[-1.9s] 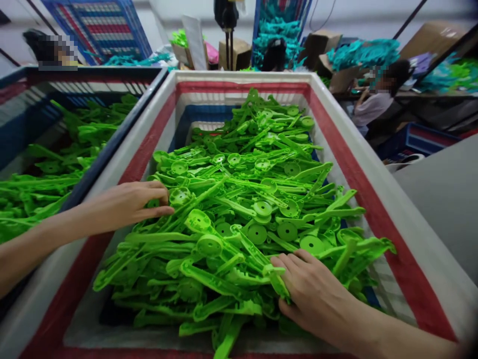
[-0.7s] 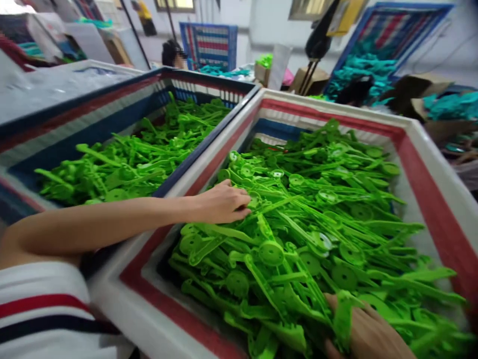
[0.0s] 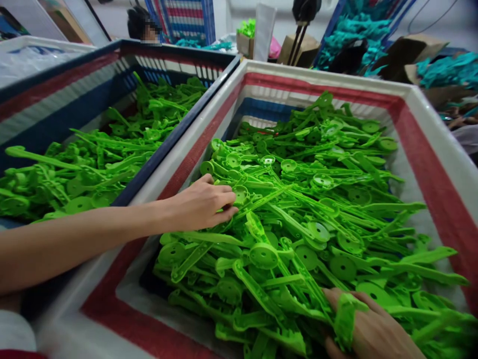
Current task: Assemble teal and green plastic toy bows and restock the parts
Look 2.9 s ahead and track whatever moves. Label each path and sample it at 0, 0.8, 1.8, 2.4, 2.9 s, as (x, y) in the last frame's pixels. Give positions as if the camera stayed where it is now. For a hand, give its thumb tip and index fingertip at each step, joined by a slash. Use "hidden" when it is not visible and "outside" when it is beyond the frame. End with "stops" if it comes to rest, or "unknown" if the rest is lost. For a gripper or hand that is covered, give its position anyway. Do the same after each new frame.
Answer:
bunch of green plastic bow parts: hidden (277, 266) (311, 253) (308, 275) (282, 262)
left hand: (236, 209)/(224, 211) (222, 282)/(253, 240) (222, 302)/(279, 333) (239, 279)/(287, 271) (244, 271)/(279, 250)
right hand: (336, 323)/(316, 305) (333, 309)/(332, 295) (382, 229)/(388, 206) (397, 272)/(386, 257) (299, 336)/(262, 338)

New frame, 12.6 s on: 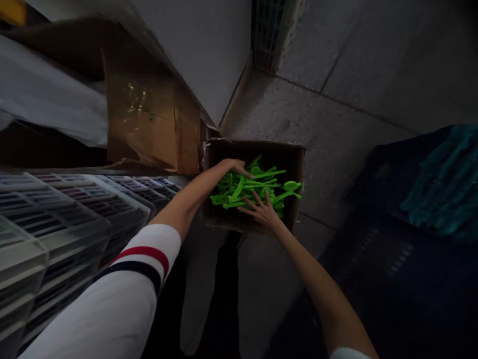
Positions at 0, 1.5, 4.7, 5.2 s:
bunch of green plastic bow parts: (255, 187) (238, 199) stops

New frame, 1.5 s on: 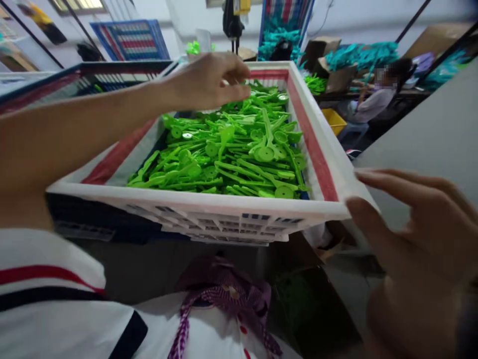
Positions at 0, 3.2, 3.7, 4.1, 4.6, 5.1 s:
bunch of green plastic bow parts: hidden hidden hidden hidden outside (323, 303)

